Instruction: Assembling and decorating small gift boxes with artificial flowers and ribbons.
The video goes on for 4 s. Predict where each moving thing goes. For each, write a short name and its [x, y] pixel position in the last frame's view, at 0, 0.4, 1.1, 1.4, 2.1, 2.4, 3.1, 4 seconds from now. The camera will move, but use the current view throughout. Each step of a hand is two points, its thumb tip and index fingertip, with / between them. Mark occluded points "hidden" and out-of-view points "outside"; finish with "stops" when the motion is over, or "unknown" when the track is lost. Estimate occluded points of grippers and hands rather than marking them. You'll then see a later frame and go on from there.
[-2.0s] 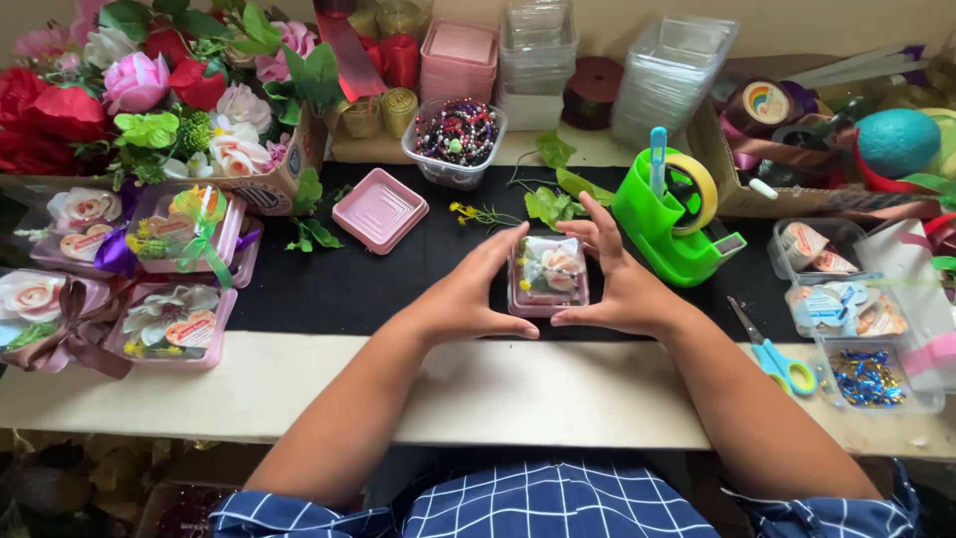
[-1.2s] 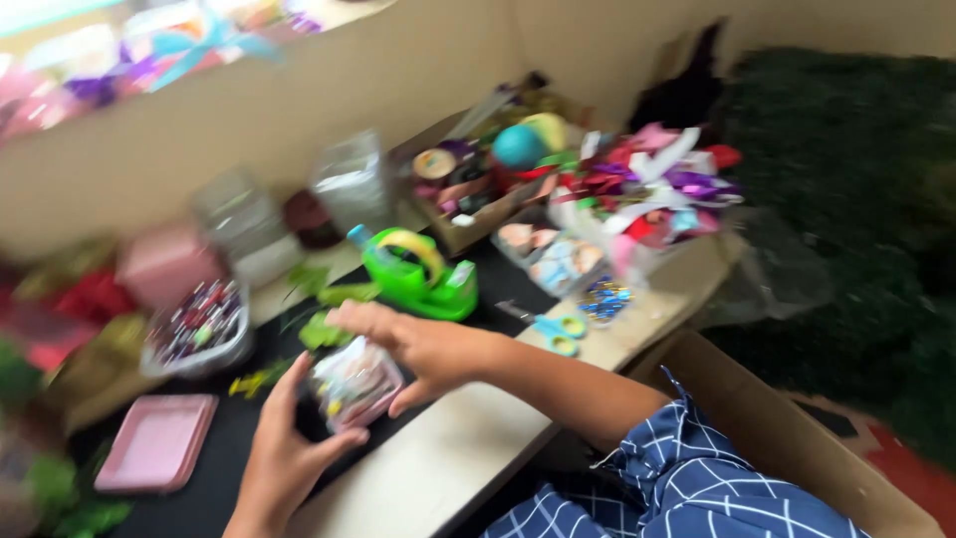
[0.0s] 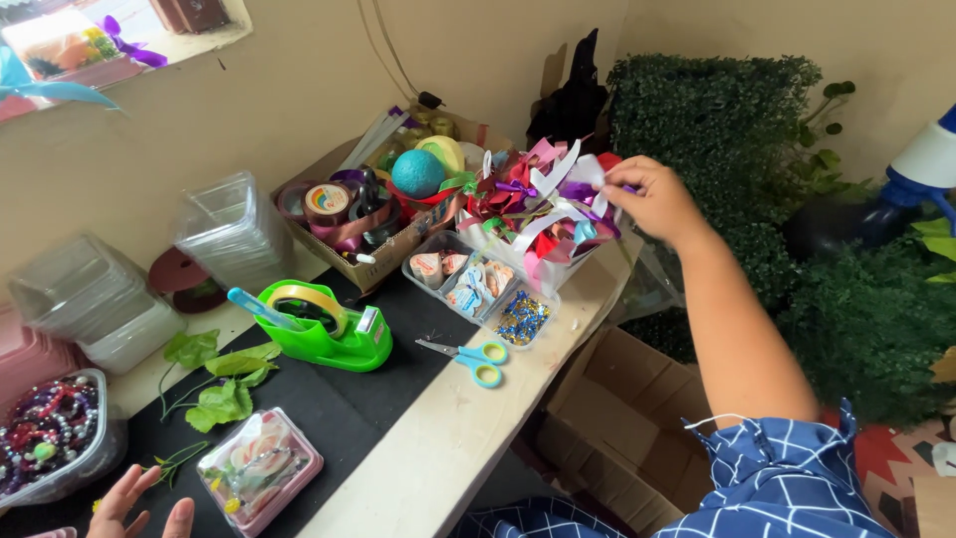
white ribbon bow: [597, 197] [531, 185] [208, 463] [216, 468] [229, 494] [246, 474] [506, 156] [529, 173]
purple ribbon bow: [586, 200] [586, 200] [586, 200] [586, 200] [586, 200] [586, 200] [586, 200] [602, 160]
left hand: [184, 499]/[129, 478] [195, 496]/[138, 462] [191, 497]/[174, 488] [203, 502]/[171, 485] [226, 494]/[223, 486] [236, 497]/[230, 492] [264, 504]/[236, 476] [235, 506]/[223, 473]
right hand: [606, 192]/[606, 185] [554, 202]/[553, 198] [241, 473]/[214, 457] [258, 463]/[232, 442] [244, 489]/[215, 473] [248, 469]/[238, 463] [509, 126]/[509, 127] [607, 175]/[607, 157]

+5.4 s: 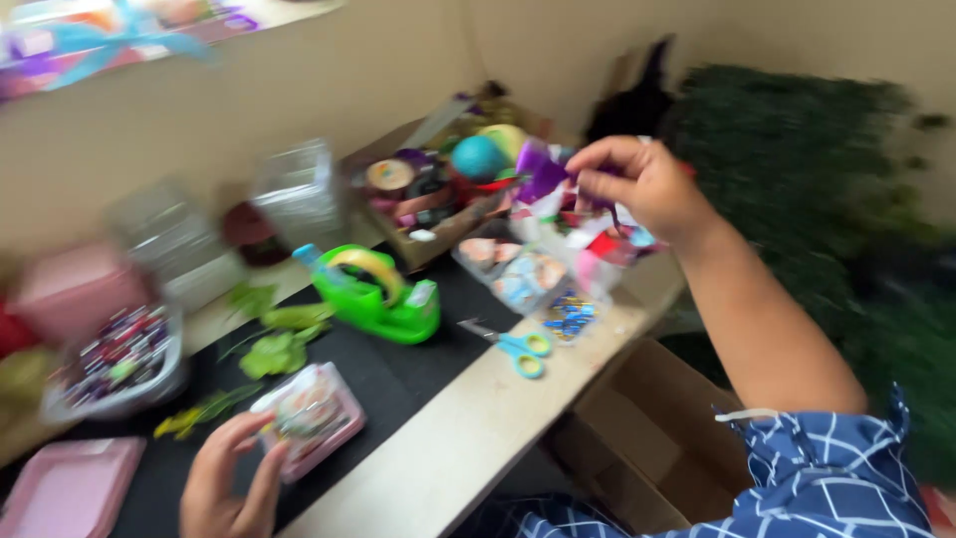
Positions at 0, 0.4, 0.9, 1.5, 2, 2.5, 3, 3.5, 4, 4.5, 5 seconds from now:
purple ribbon bow: [544, 170] [273, 407] [265, 408] [262, 403] [274, 398] [280, 398] [275, 398] [277, 398] [267, 394] stops
small piece of tape: hidden hidden hidden hidden hidden hidden [406, 260] [439, 285] [438, 277] [380, 348] [271, 404]
left hand: [281, 449]/[262, 418] [294, 456]/[249, 390] [245, 417]/[249, 420] [243, 406]/[244, 425] [265, 410]/[265, 409] [268, 412]/[270, 410] [264, 410]/[267, 406] [268, 408]/[269, 400] [248, 409]/[253, 398] [257, 408]/[263, 401] [254, 410]/[262, 397]
right hand: [585, 180]/[578, 169] [321, 393]/[311, 378] [296, 368]/[288, 367] [293, 357]/[291, 358] [329, 309]/[317, 281] [404, 271]/[413, 280] [425, 258]/[427, 265] [441, 286]/[453, 295] [440, 279]/[457, 286] [392, 337]/[388, 337] [287, 419]/[277, 413]

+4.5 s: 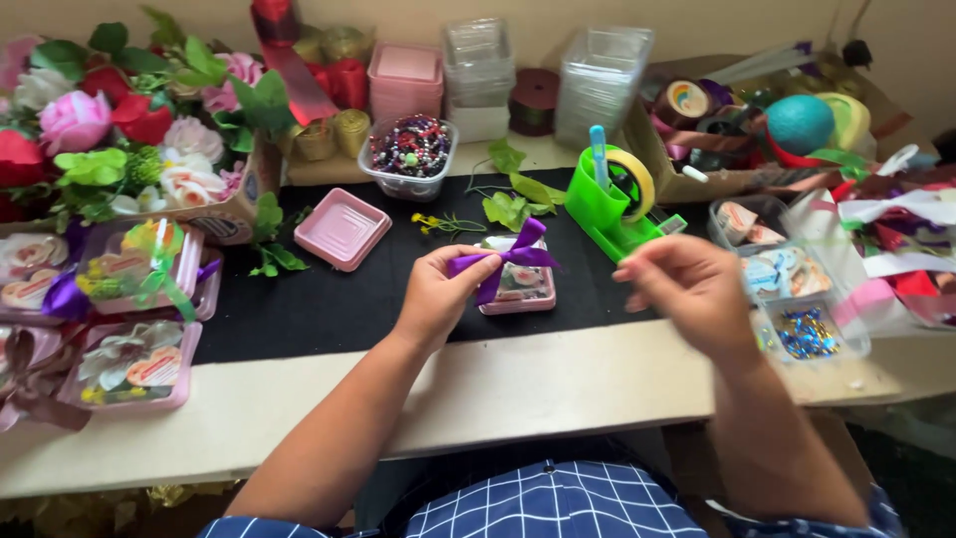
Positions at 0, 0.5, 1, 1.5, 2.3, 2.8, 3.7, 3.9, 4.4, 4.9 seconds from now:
purple ribbon bow: [505, 257] [506, 256] [512, 262] [512, 269] [539, 300] [551, 307] [549, 299] [548, 299] [546, 295] [549, 291]
small piece of tape: [620, 271] [509, 263] [517, 264] [518, 276] [542, 292] hidden hidden hidden hidden hidden
left hand: [492, 260]/[496, 257] [493, 260]/[500, 254] [501, 267]/[510, 264] [505, 284]/[503, 275] [520, 300]/[528, 291] [532, 296]/[533, 248] [546, 306]/[541, 241] [538, 312]/[543, 243] [529, 305]/[520, 221] [529, 300]/[517, 221]
right hand: [638, 267]/[633, 265] [516, 282]/[509, 273] [520, 277]/[513, 271] [518, 284]/[516, 282] [561, 317]/[549, 292] [576, 307]/[562, 300] [559, 297]/[565, 286] [557, 298]/[567, 285] [557, 294]/[567, 274] [561, 295]/[568, 290]

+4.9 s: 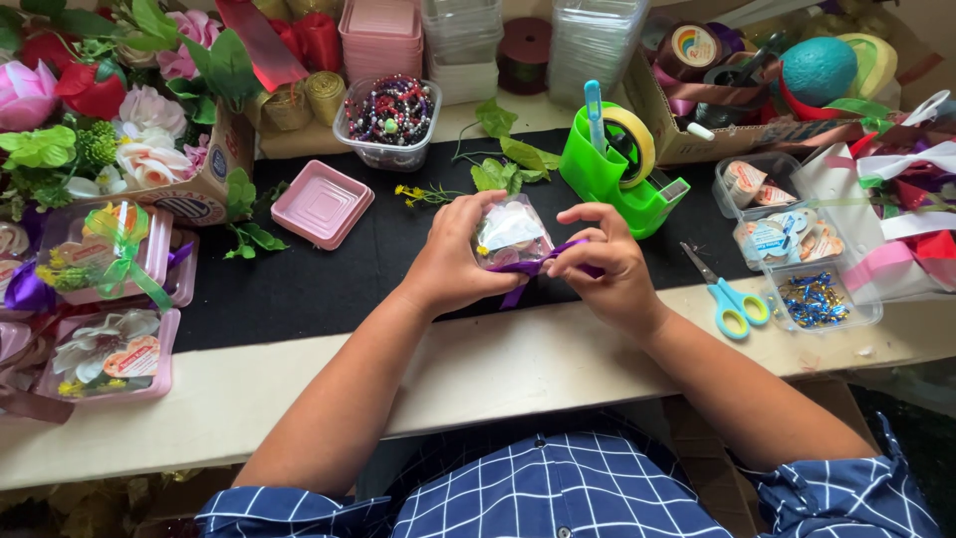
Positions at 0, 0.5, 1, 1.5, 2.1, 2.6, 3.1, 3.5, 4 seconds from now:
pink gift box with clear lid and flowers: [512, 236] [508, 237] [506, 236] [508, 238] [505, 239] [502, 236] [127, 335] [29, 382] [21, 384]
purple ribbon bow: [538, 267] [535, 270] [536, 266] [538, 270] [540, 269] [535, 263] [242, 315] [110, 337] [95, 332]
left hand: [517, 278]/[502, 193] [515, 282]/[501, 196] [517, 280]/[497, 192] [519, 286]/[499, 196] [516, 292]/[498, 190] [510, 269]/[488, 188] [181, 360]/[50, 290] [59, 383]/outside [66, 382]/outside
right hand: [551, 271]/[558, 266] [552, 273]/[540, 254] [541, 284]/[541, 231] [544, 279]/[542, 235] [550, 298]/[551, 231] [562, 256]/[557, 230] [569, 282]/[585, 257] [578, 262]/[590, 245] [575, 266]/[589, 252]

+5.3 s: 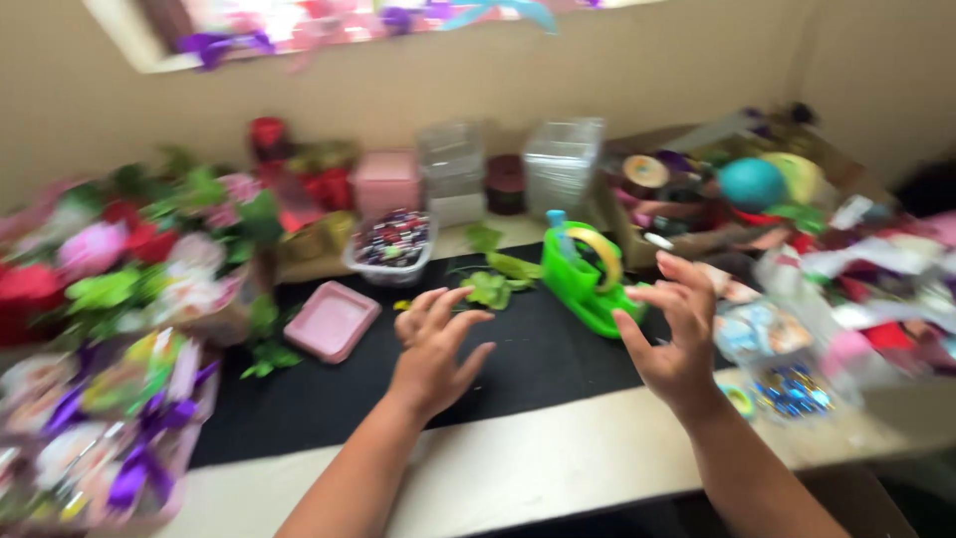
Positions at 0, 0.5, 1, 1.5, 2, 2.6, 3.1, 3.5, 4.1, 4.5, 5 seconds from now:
shallow pink square tray: [332, 321] [332, 321] [332, 321] [320, 320] [426, 281] [492, 307] [500, 304] [472, 332] [487, 349] stops
left hand: [488, 349]/[486, 318] [477, 362]/[471, 327] [483, 358]/[479, 326] [486, 377]/[477, 346] [479, 356]/[462, 347] [488, 353]/[487, 349] [475, 343]/[435, 277] [503, 373]/[453, 286] [509, 384]/[480, 305] stops
right hand: [616, 313]/[633, 293] [736, 194]/[740, 178] [502, 192]/[501, 172] [360, 346]/[343, 338] [465, 319]/[450, 302] [517, 349]/[505, 333] [525, 345]/[510, 333] [517, 374]/[500, 340] [507, 384]/[506, 344] [504, 380]/[502, 336] [505, 381]/[503, 345]

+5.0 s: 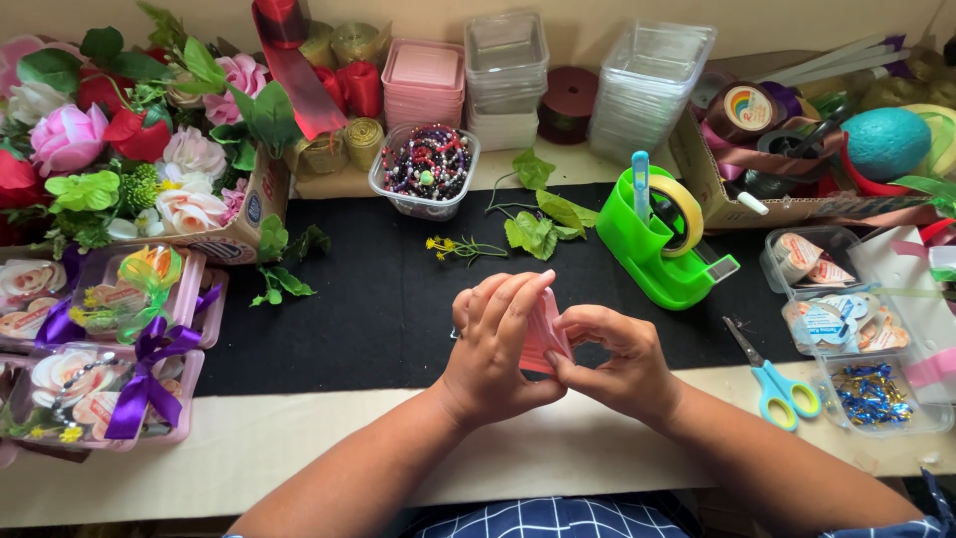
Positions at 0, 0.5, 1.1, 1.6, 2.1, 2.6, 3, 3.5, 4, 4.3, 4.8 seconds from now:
light green artificial flower: [84, 191] [84, 191] [84, 191] [142, 200] [101, 153] [64, 115] [471, 223] [556, 303] [445, 279] stops
green sprig with yellow-green buds: hidden hidden hidden hidden hidden [125, 205] [511, 250] [599, 256] [614, 243] [607, 241] [617, 235]
dark green leaf sprig: [281, 263] [281, 263] [281, 263] [281, 263] [281, 263] [281, 263] [281, 263] [281, 263] [281, 263] [308, 253] [272, 219]
left hand: [559, 369]/[545, 278] [565, 357]/[514, 265] [485, 302]/[454, 250] [142, 220]/[102, 200] [126, 161]/[106, 152] [38, 101]/[37, 108] [459, 242]/[455, 233] [539, 334]/[551, 326] [453, 272]/[444, 272] [305, 254]/[290, 241] [342, 269]/[313, 261]
right hand: [552, 360]/[556, 321] [560, 376]/[559, 308] [552, 370]/[549, 354] [557, 373]/[548, 349] [558, 378]/[544, 354] [554, 377]/[541, 352] [558, 329]/[552, 306] [591, 299]/[580, 291] [611, 284]/[600, 275] [610, 283]/[598, 276] [605, 293]/[600, 265]

